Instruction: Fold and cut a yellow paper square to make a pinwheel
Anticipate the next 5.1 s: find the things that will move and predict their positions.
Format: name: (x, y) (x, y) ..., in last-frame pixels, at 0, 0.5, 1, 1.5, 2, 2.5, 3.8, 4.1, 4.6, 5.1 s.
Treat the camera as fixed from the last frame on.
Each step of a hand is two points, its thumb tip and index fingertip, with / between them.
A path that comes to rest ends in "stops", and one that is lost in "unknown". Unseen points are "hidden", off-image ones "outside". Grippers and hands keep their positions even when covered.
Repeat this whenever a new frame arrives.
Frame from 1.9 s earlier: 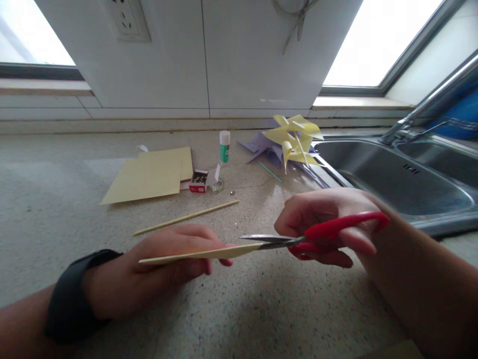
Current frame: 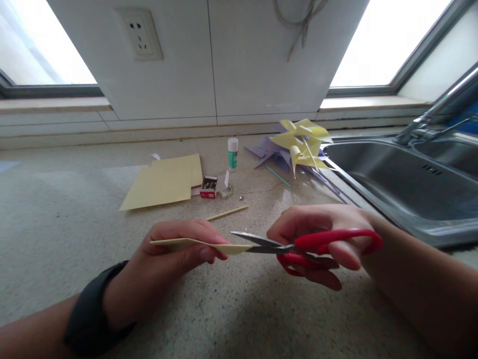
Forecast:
red-handled scissors: (296, 246) (298, 246) (298, 246) (295, 242) (295, 239) (294, 245) (292, 251) (290, 256) (287, 257) (288, 260)
folded yellow paper square: (200, 243) (201, 247) (202, 250) (202, 243) (204, 241) (207, 247) (214, 256) (217, 260) (217, 258) (218, 263)
left hand: (213, 251)/(224, 249) (214, 256)/(227, 251) (214, 258)/(227, 254) (215, 252)/(226, 241) (219, 249)/(230, 241) (224, 257)/(239, 254) (229, 268)/(249, 255) (232, 269)/(254, 257) (231, 268)/(252, 258) (232, 274)/(253, 260)
right hand: (351, 258)/(306, 272) (349, 254)/(321, 269) (351, 256)/(326, 269) (336, 259)/(319, 260) (323, 269)/(313, 251) (326, 275)/(313, 254) (328, 290)/(311, 256) (331, 301)/(312, 258) (318, 307)/(307, 261) (316, 316)/(306, 263)

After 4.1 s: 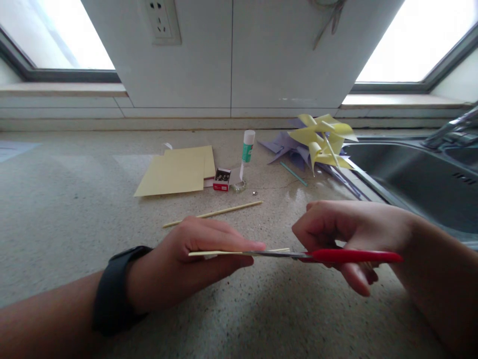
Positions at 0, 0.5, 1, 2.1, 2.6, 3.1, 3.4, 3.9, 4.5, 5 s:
red-handled scissors: (314, 256) (311, 257) (311, 261) (307, 270) (307, 269) (305, 270) (305, 268) (313, 255) (285, 180) (285, 182)
folded yellow paper square: (235, 253) (235, 252) (237, 257) (238, 266) (239, 266) (239, 268) (240, 265) (240, 236) (235, 218) (241, 220)
left hand: (253, 265)/(276, 255) (251, 264)/(273, 255) (252, 269)/(274, 257) (254, 275)/(276, 263) (256, 278)/(280, 267) (258, 279)/(278, 267) (256, 276)/(277, 264) (252, 266)/(270, 224) (244, 252)/(260, 190) (251, 266)/(261, 187)
right hand: (369, 311)/(337, 261) (353, 315)/(331, 264) (349, 324)/(331, 266) (349, 348)/(327, 272) (336, 335)/(327, 271) (333, 332)/(325, 271) (331, 320)/(326, 271) (361, 318)/(332, 256) (255, 217)/(265, 200) (250, 217)/(265, 197)

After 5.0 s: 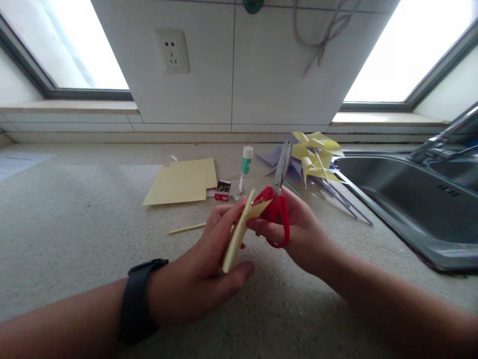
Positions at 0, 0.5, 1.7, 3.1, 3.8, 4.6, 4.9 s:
red-handled scissors: (277, 195) (288, 191) (286, 194) (275, 196) (274, 206) (278, 204) (279, 204)
folded yellow paper square: (240, 227) (250, 231) (249, 229) (238, 232) (238, 238) (242, 233) (240, 232)
left hand: (249, 268)/(257, 199) (244, 232)/(238, 202) (244, 250)/(242, 209) (239, 229)/(242, 209) (234, 220)/(236, 204) (232, 223)/(230, 213) (226, 220)/(224, 217)
right hand: (248, 225)/(261, 208) (255, 217)/(269, 204) (252, 218)/(271, 206) (250, 227)/(260, 208) (250, 244)/(262, 216) (253, 233)/(265, 214) (253, 231)/(266, 213)

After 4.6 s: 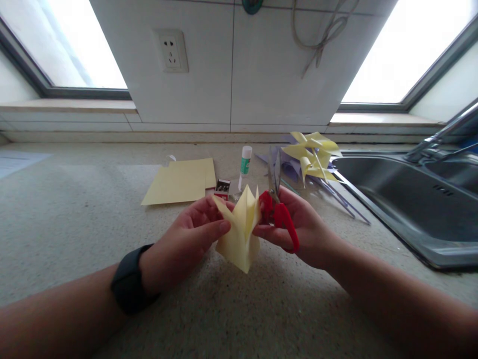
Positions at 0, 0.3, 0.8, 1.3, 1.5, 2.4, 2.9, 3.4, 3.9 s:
red-handled scissors: (276, 203) (277, 203) (278, 202) (281, 195) (280, 199) (312, 228) (332, 246) (330, 246) (326, 247)
folded yellow paper square: (241, 232) (239, 231) (239, 229) (243, 219) (241, 223) (229, 245) (233, 256) (239, 252) (237, 249)
left hand: (231, 222)/(229, 212) (225, 219)/(223, 216) (220, 221)/(220, 215) (246, 279)/(240, 200) (247, 271)/(245, 203) (233, 271)/(245, 240) (234, 279)/(250, 253) (234, 269)/(264, 241) (234, 261)/(262, 241)
right hand: (252, 232)/(264, 213) (252, 230)/(265, 213) (254, 228)/(266, 212) (253, 218)/(266, 204) (248, 226)/(261, 207) unknown

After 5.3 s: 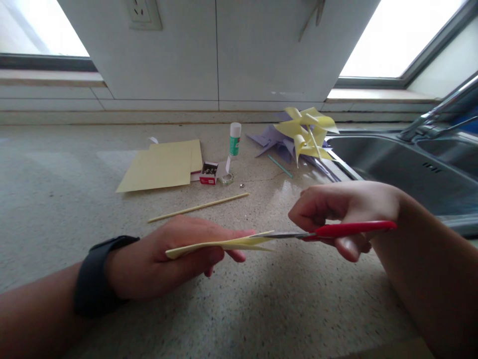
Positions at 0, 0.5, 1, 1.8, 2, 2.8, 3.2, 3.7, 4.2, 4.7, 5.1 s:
red-handled scissors: (317, 233) (312, 235) (307, 238) (313, 235) (314, 239) (313, 249) (311, 252) (310, 254) (307, 257) (306, 264) (302, 266)
folded yellow paper square: (222, 244) (224, 246) (226, 246) (231, 246) (227, 248) (228, 263) (229, 267) (229, 269) (231, 269) (229, 274) (230, 275)
left hand: (218, 258)/(253, 247) (222, 261)/(258, 248) (225, 263)/(262, 247) (224, 264)/(247, 210) (227, 280)/(260, 232) (226, 279)/(270, 248) (228, 284)/(274, 252) (228, 283)/(275, 255) (234, 287)/(273, 268) (237, 292)/(270, 267) (238, 296)/(270, 270)
right hand: (358, 270)/(334, 238) (350, 272)/(328, 242) (345, 279)/(324, 242) (353, 278)/(329, 240) (350, 287)/(328, 242) (340, 282)/(329, 247) (339, 290)/(327, 251) (339, 299)/(326, 254) (332, 306)/(324, 257) (322, 322)/(321, 261) (321, 332)/(319, 266)

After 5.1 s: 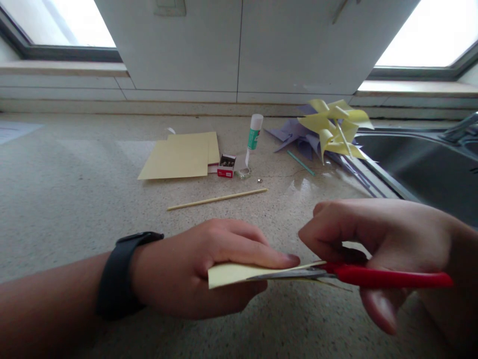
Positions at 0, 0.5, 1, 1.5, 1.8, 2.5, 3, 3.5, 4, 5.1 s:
red-handled scissors: (339, 272) (347, 268) (343, 223) (293, 172) (304, 172) (318, 160) (304, 164) (313, 161) (323, 168) (386, 189)
folded yellow paper square: (254, 272) (255, 263) (248, 239) (237, 208) (247, 210) (255, 207) (236, 196) (247, 192) (258, 187) (244, 188)
left hand: (265, 295)/(298, 272) (265, 304)/(308, 243) unknown
right hand: (375, 351)/(357, 273) (401, 340)/(360, 271) (395, 274)/(343, 234) (259, 214)/(262, 186) (259, 207)/(270, 182) (277, 188)/(284, 177) (262, 195)/(268, 178) (266, 190)/(281, 175) (283, 198)/(295, 176) outside/(367, 220)

